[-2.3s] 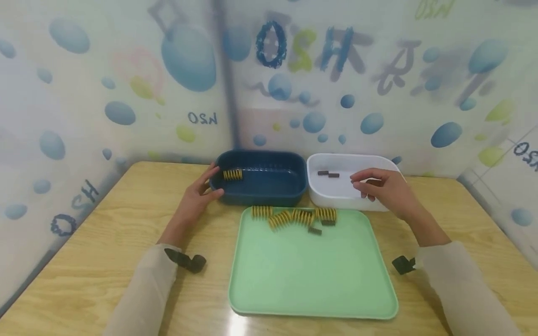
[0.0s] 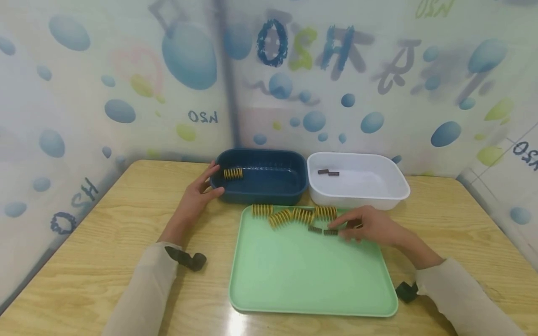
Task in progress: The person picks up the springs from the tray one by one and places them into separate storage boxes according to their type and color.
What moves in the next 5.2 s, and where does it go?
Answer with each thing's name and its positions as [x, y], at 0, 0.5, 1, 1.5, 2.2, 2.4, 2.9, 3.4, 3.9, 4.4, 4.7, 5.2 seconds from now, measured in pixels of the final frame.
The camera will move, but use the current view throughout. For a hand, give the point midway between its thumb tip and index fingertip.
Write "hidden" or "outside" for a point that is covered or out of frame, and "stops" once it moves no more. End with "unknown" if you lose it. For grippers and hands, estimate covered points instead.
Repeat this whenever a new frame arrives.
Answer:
small brown spring: [330, 232] [332, 240] [332, 242] [332, 243] [340, 232] [347, 222] [358, 194] [358, 181] [355, 176] [348, 180] stops
right hand: [330, 232] [330, 242] [328, 244] [328, 245] [338, 233] [344, 224] [356, 198] [355, 184] [351, 179] [345, 182] stops

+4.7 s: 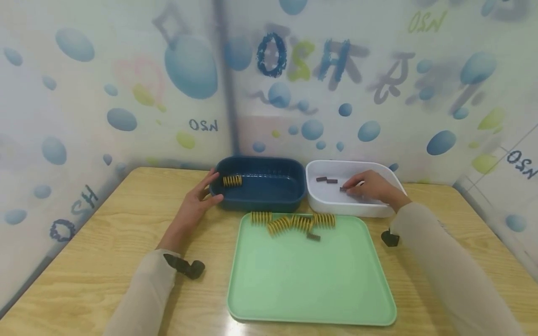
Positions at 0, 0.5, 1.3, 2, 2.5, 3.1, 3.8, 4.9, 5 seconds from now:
right hand: [342, 191] [343, 190] [346, 183] [341, 182] [336, 191] [326, 216] [325, 225] stops

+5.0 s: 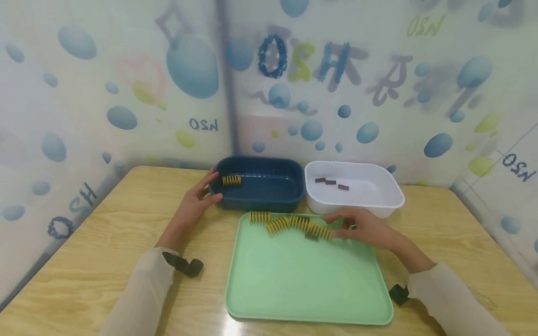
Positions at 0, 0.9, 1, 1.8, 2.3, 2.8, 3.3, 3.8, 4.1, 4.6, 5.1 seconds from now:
large yellow spring: [319, 230] [319, 230] [320, 230] [324, 224] [316, 207] [292, 197] [272, 191] [262, 188] [255, 186] [251, 185] [250, 187]
right hand: [324, 229] [319, 233] [319, 233] [321, 228] [314, 211] [288, 201] [269, 195] [258, 190] [252, 188] stops

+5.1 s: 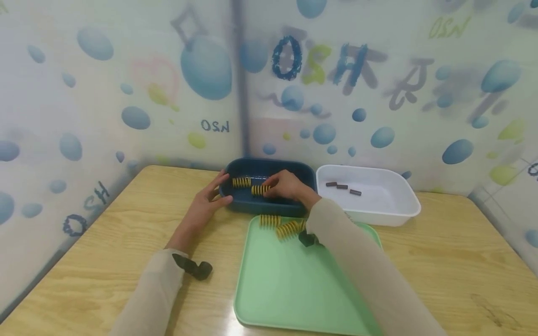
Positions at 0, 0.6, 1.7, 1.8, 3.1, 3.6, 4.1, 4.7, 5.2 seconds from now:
large yellow spring: [261, 190] [262, 189] [265, 179] stops
right hand: [259, 191] [259, 190] [264, 179] [265, 176] [315, 215] [324, 224] [327, 238] [323, 242] [321, 244]

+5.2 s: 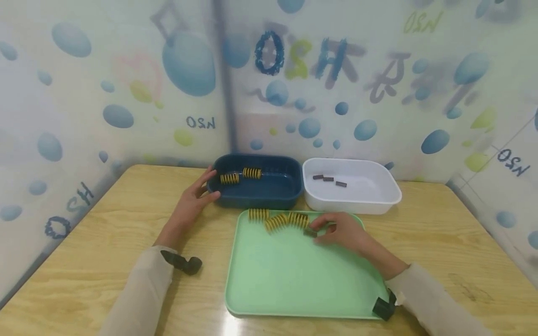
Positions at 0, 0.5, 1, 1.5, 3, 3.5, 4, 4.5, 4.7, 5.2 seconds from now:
small brown spring: [310, 233] [310, 233] [310, 235] [311, 236] [333, 203] [340, 183] [335, 177] [331, 183] [330, 185] [327, 187]
right hand: [309, 236] [306, 235] [307, 236] [308, 237] [333, 205] [339, 185] [334, 180] [329, 184] [328, 186] [324, 188]

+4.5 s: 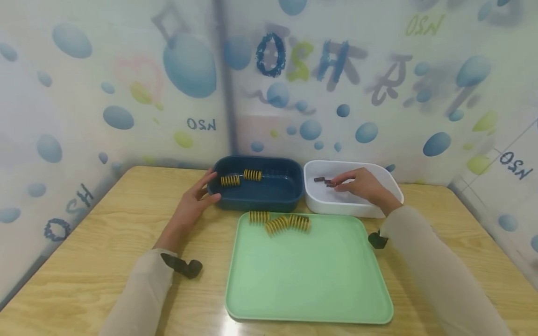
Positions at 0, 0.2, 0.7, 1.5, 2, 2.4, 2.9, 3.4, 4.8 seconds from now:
right hand: [330, 187] [330, 188] [326, 190] [325, 189] [326, 185] [327, 180] [335, 181] [324, 187] [302, 222]

